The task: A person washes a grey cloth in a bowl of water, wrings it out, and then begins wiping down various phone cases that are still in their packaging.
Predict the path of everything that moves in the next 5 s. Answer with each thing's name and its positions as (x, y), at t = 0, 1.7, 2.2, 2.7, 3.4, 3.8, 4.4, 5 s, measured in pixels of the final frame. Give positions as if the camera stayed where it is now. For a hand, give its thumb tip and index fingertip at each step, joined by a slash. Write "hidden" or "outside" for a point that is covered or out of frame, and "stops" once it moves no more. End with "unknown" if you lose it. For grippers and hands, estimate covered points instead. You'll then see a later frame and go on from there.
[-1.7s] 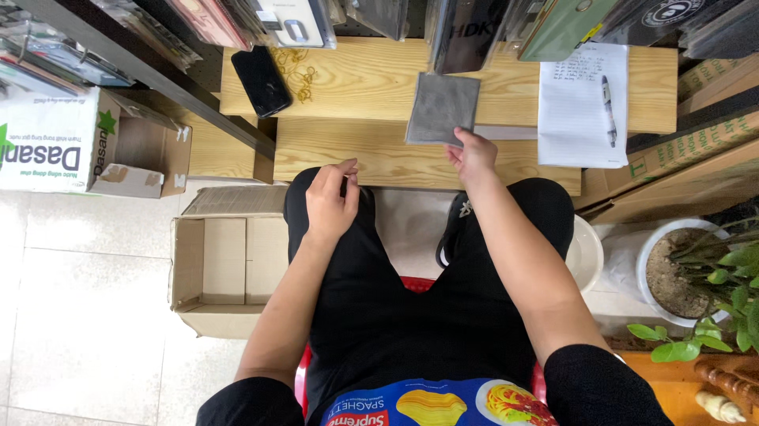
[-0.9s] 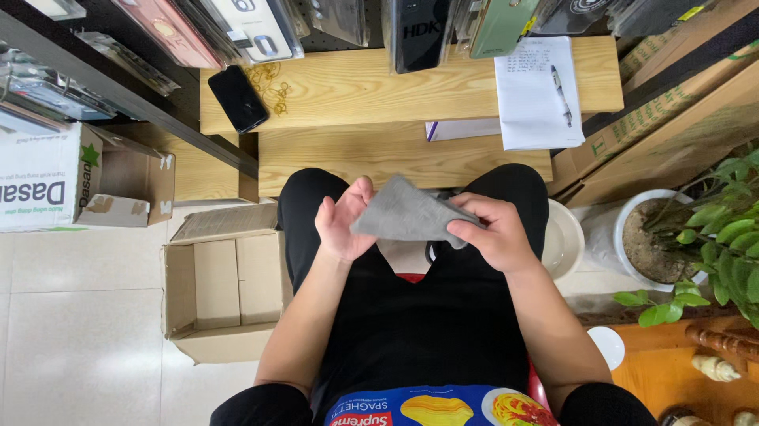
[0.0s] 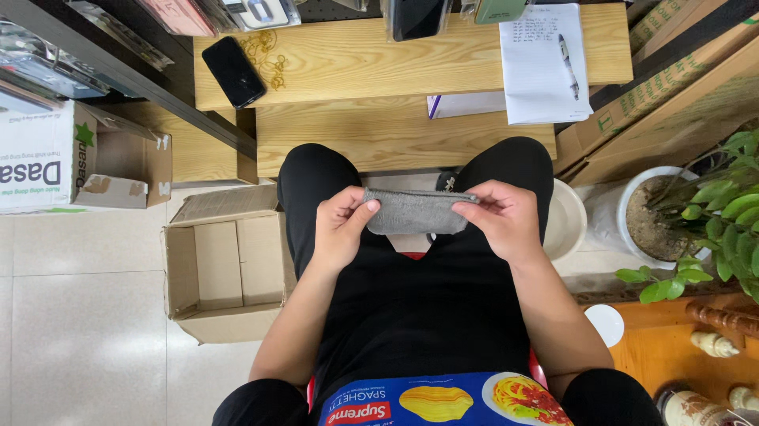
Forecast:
grey cloth: (415, 212) (431, 181) (503, 113) (507, 120) (493, 122) (491, 113) (443, 73) (423, 56)
packaged clear phone case with white insert: hidden outside (360, 123) (394, 145) (388, 142) (426, 163) (393, 96) (410, 117)
stack of packaged phone cases with sunflower print: hidden outside (405, 86) (411, 118) (396, 114) stops
left hand: (375, 207)/(378, 211) outside (379, 133)/(366, 122) (409, 138)/(384, 139) (391, 143)/(374, 135) (433, 157)/(422, 155) (391, 86)/(385, 72) (408, 105)/(419, 94)
right hand: (457, 210)/(462, 201) (468, 156)/(433, 160) (568, 98)/(527, 86) (563, 99)/(526, 93) (543, 100)/(509, 97) (516, 104)/(507, 100) (454, 50)/(456, 66) (404, 99)/(403, 55)

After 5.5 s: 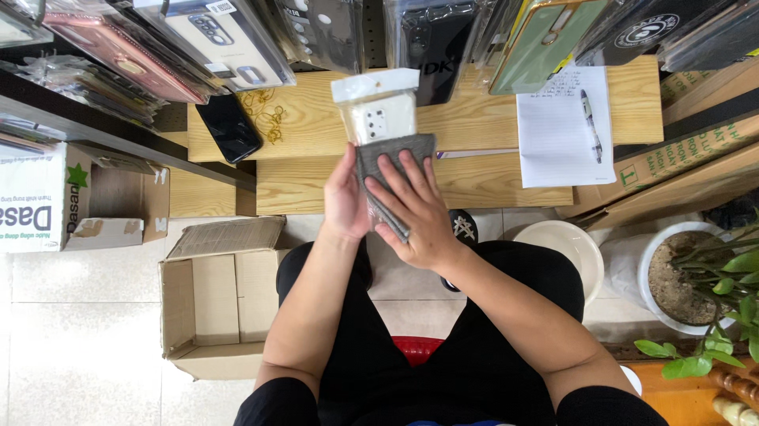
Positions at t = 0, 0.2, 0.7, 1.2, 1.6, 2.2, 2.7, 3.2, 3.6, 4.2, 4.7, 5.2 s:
grey cloth: (395, 175) (377, 194) (458, 140) (393, 181) (378, 190) (457, 149) (462, 146) (409, 191) (465, 140) (469, 138) (388, 197) (437, 146)
packaged clear phone case with white insert: (383, 142) (348, 130) (406, 177) (376, 137) (310, 126) (369, 132) (379, 138) (337, 127) (387, 147) (424, 181) (381, 144) (411, 192)
left hand: (347, 144)/(388, 137) (335, 141)/(334, 108) (392, 181)/(394, 142) (338, 154)/(375, 132) (289, 138)/(285, 111) (393, 164)/(383, 138) (402, 170)/(391, 147) (363, 152)/(350, 135) (387, 176)/(379, 147) (417, 183)/(425, 161) (348, 143)/(404, 142) (413, 184)/(433, 165)
right hand: (376, 231)/(365, 186) (373, 246)/(353, 210) (462, 220)/(442, 139) (375, 253)/(361, 201) (412, 221)/(372, 200) (476, 169)/(455, 137) (463, 178)/(457, 148) (433, 205)/(432, 180) (496, 163)/(471, 136) (491, 158)/(461, 110) (366, 265)/(357, 214) (416, 188)/(416, 144)

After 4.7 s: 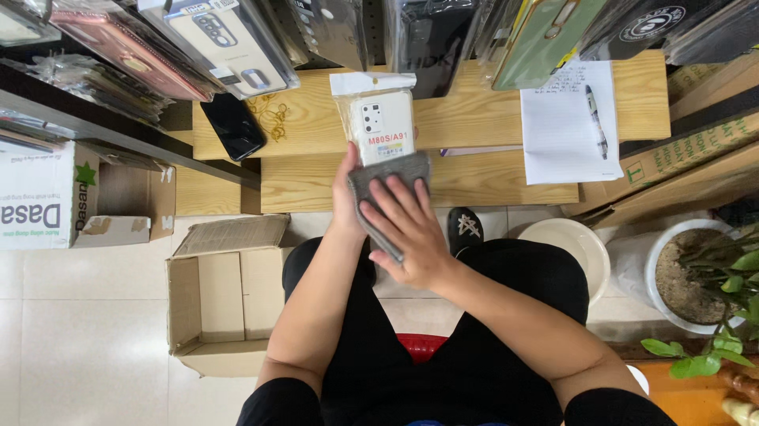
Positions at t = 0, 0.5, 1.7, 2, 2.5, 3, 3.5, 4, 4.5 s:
grey cloth: (389, 193) (438, 141) (433, 150) (465, 140) (386, 201) (454, 150) (425, 161) (373, 211) (428, 163)
packaged clear phone case with white insert: (382, 140) (413, 188) (420, 193) (424, 178) (381, 153) (431, 194) (414, 178) (362, 150) (423, 198)
left hand: (349, 139)/(406, 138) (414, 180)/(435, 161) (421, 188)/(425, 148) (418, 198)/(420, 146) (333, 161)/(362, 117) (411, 181)/(439, 149) (411, 164)/(426, 142) (355, 140)/(357, 125) (422, 181)/(429, 151)
right hand: (367, 261)/(358, 210) (417, 184)/(417, 140) (433, 173)/(434, 126) (475, 149)/(461, 117) (381, 251)/(370, 203) (469, 176)/(451, 127) (431, 191)/(417, 149) (381, 269)/(354, 225) (440, 202)/(419, 150)

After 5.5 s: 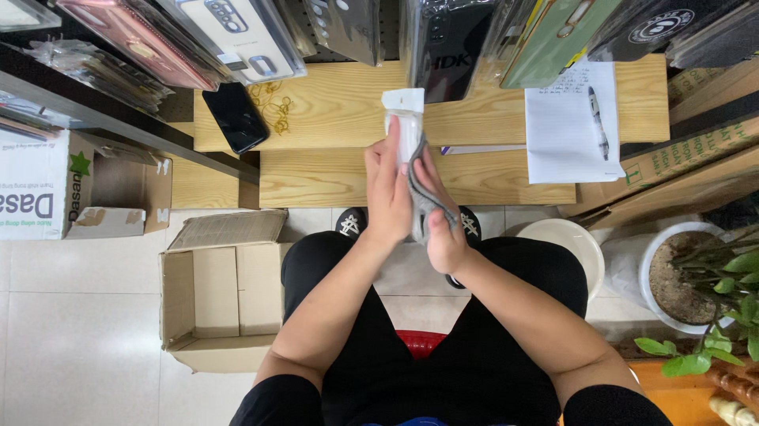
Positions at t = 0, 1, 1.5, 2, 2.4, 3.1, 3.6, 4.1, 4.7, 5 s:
grey cloth: (423, 189) (426, 174) (425, 176) (460, 160) (413, 169) (438, 149) (454, 150) (436, 149) (458, 147) (418, 162)
packaged clear phone case with white insert: (408, 154) (403, 165) (403, 162) (419, 177) (405, 206) (405, 195) (405, 173) (410, 192) (409, 185) (408, 217)
left hand: (404, 171)/(394, 128) (426, 196)/(444, 173) (426, 196)/(439, 185) (422, 187)/(435, 170) (428, 179)/(442, 156) (419, 193)/(429, 176) (407, 169)/(415, 137) (417, 184)/(426, 147) (420, 183)/(425, 151) (430, 191)/(438, 182)
right hand: (444, 216)/(421, 167) (413, 225)/(392, 181) (402, 231)/(386, 183) (484, 140)/(481, 151) (410, 222)/(386, 175) (435, 185)/(416, 151) (469, 174)/(443, 136) (443, 168)/(429, 137) (454, 157)/(457, 151) (414, 208)/(392, 165)

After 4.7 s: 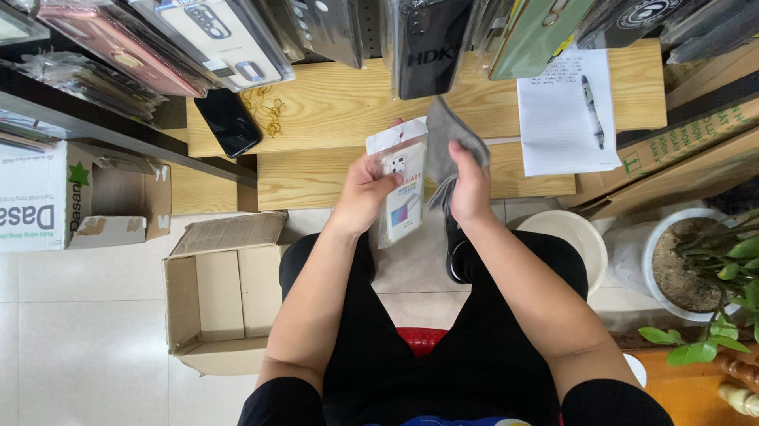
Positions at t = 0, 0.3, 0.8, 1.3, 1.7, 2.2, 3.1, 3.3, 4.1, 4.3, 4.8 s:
grey cloth: (451, 142) (409, 160) (414, 159) (445, 160) (391, 186) (443, 148) (381, 199) (409, 166) (405, 187) (393, 192) (446, 146)
packaged clear phone case with white insert: (401, 182) (402, 215) (407, 217) (404, 188) (382, 158) (406, 198) (377, 160) (403, 181) (344, 144) (346, 147) (404, 177)
left hand: (413, 180)/(416, 148) (423, 187)/(430, 178) (417, 204)/(431, 186) (408, 189)/(406, 140) (359, 144)/(372, 135) (415, 196)/(415, 167) (325, 135)/(382, 127) (359, 146)/(414, 139) (326, 124)/(332, 113) (336, 127)/(342, 114) (403, 167)/(410, 151)
right hand: (446, 152)/(450, 146) (406, 206)/(382, 164) (408, 206)/(386, 163) (449, 134)/(448, 135) (371, 232)/(362, 188) (453, 155)/(439, 121) (362, 246)/(352, 201) (388, 209)/(382, 160) (417, 208)/(402, 168) (404, 214)/(387, 174) (459, 153)/(441, 118)

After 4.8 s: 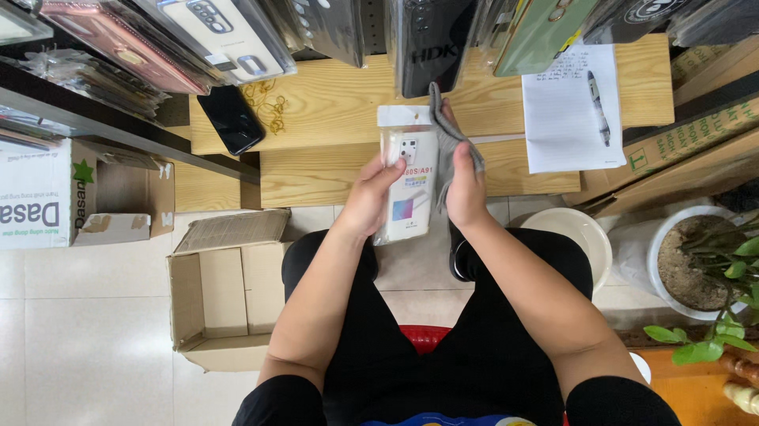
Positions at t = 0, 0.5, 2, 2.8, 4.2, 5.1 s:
grey cloth: (449, 142) (422, 144) (420, 170) (456, 150) (381, 185) (460, 137)
packaged clear phone case with white insert: (407, 174) (402, 182) (347, 113) (375, 117) (356, 132) (437, 191)
left hand: (405, 163)/(412, 147) (399, 157)/(420, 145) (369, 145)/(355, 142) (393, 152)/(382, 157) (318, 147)/(371, 122) (444, 197)/(441, 158)
right hand: (463, 149)/(444, 114) (401, 192)/(395, 143) (430, 174)/(426, 163) (462, 140)/(448, 127) (357, 234)/(350, 209) (474, 141)/(458, 104)

